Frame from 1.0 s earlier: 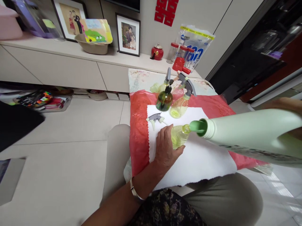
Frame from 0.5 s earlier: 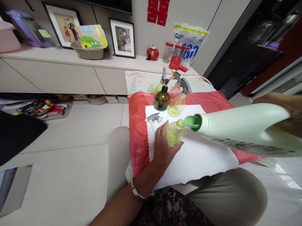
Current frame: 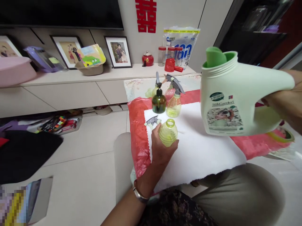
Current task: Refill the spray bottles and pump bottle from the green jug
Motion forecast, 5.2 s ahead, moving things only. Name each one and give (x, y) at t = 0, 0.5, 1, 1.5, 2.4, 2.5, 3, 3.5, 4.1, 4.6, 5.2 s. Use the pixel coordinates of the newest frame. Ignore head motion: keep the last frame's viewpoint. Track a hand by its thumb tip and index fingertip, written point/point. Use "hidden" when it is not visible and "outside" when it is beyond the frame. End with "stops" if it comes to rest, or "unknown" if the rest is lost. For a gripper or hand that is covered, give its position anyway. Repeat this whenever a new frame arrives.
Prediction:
pale green detergent jug: (236, 97) (210, 100) (208, 102) (211, 101) stops
ribbed yellow spray bottle: (168, 133) (169, 135) (170, 135) (171, 136) (174, 139) stops
grey trigger spray head: (152, 121) (152, 121) (152, 121) (152, 121) (159, 108) (167, 96) (254, 67) (199, 101) (176, 119) (175, 120) (173, 120)
left hand: (174, 140)/(160, 124) (175, 141)/(164, 126) (177, 143)/(164, 126) (177, 144)/(164, 127) (179, 148)/(168, 129) (180, 148)/(168, 129) (179, 146)/(167, 128) (180, 146)/(168, 128) (180, 146)/(170, 129) (180, 146)/(169, 130) (181, 145)/(170, 126)
right hand: (256, 95)/(256, 92) (226, 102)/(227, 98) (221, 104)/(225, 99) (181, 122)/(178, 122) (164, 110)/(165, 108) (173, 101)/(171, 99) (234, 90)/(229, 80) (199, 113)/(195, 107) (178, 128)/(176, 122) (177, 131)/(175, 121) (176, 130)/(173, 122)

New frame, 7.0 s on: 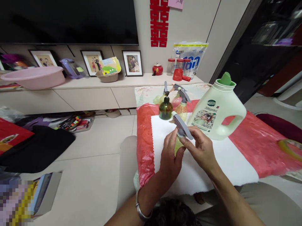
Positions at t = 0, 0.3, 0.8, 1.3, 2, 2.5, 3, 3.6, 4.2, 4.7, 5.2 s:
grey trigger spray head: (182, 127) (182, 127) (184, 126) (185, 126) (185, 127) (186, 129) (190, 132) (182, 133) (180, 131) (180, 130) (181, 128)

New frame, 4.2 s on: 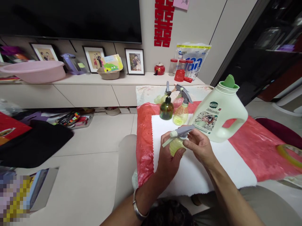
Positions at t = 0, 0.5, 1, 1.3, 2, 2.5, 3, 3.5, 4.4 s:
ribbed yellow spray bottle: (176, 146) (176, 146) (176, 145) (175, 145) (174, 145) (176, 146) (178, 146) (179, 145) (184, 136)
grey trigger spray head: (182, 132) (181, 131) (181, 129) (182, 129) (182, 129) (184, 128) (186, 125) (194, 117) (209, 104)
left hand: (184, 147)/(179, 134) (183, 148)/(177, 135) (184, 147)/(177, 133) (184, 148)/(177, 133) (184, 147)/(174, 132) (184, 159)/(174, 133) (181, 161)/(174, 134) (187, 164)/(176, 136) unknown
right hand: (184, 141)/(180, 129) (183, 141)/(180, 129) (182, 142)/(180, 129) (181, 140)/(179, 131) (181, 140)/(179, 134) (179, 141)/(178, 132) (181, 139)/(180, 130) (192, 131)/(190, 122) (180, 144)/(195, 118)

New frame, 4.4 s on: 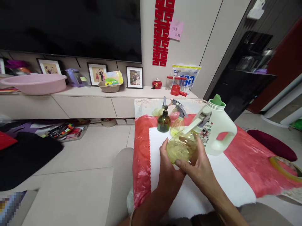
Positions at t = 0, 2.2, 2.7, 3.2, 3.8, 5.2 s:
ribbed yellow spray bottle: (181, 149) (231, 116) stops
grey trigger spray head: (201, 121) (237, 106) (236, 105) stops
yellow spray bottle: (177, 127) (177, 127) (177, 127) (177, 127) (177, 127) (176, 141)
grey trigger spray head: (179, 108) (179, 108) (179, 108) (179, 108) (179, 108) (179, 127)
right hand: (177, 158)/(191, 131) (229, 115)/(233, 115) unknown

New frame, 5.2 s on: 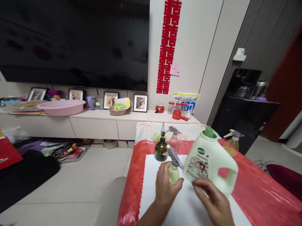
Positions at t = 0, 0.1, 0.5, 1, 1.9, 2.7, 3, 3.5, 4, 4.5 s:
yellow spray bottle: (173, 175) (173, 175) (172, 177) (172, 176) (172, 179) (172, 176) (174, 176) (175, 178) (186, 191) (184, 191)
grey trigger spray head: (174, 158) (174, 157) (173, 158) (171, 160) (174, 168) (173, 165) (175, 162) (187, 132) (161, 157) (159, 173)
left hand: (176, 178)/(173, 165) (177, 179)/(172, 164) (173, 174)/(171, 164) (174, 175)/(171, 164) (175, 177)/(172, 165) (174, 174)/(169, 164) (178, 177)/(170, 165) (177, 182)/(170, 166) (189, 198)/(183, 176) (187, 199)/(181, 175)
right hand: (196, 192)/(195, 185) (183, 184)/(182, 173) (168, 168)/(172, 163) (169, 170)/(169, 162) (171, 170)/(182, 150) (168, 169)/(175, 148) (167, 168)/(176, 147) (180, 135)/(185, 123) (162, 157)/(161, 153) (159, 168)/(161, 167)

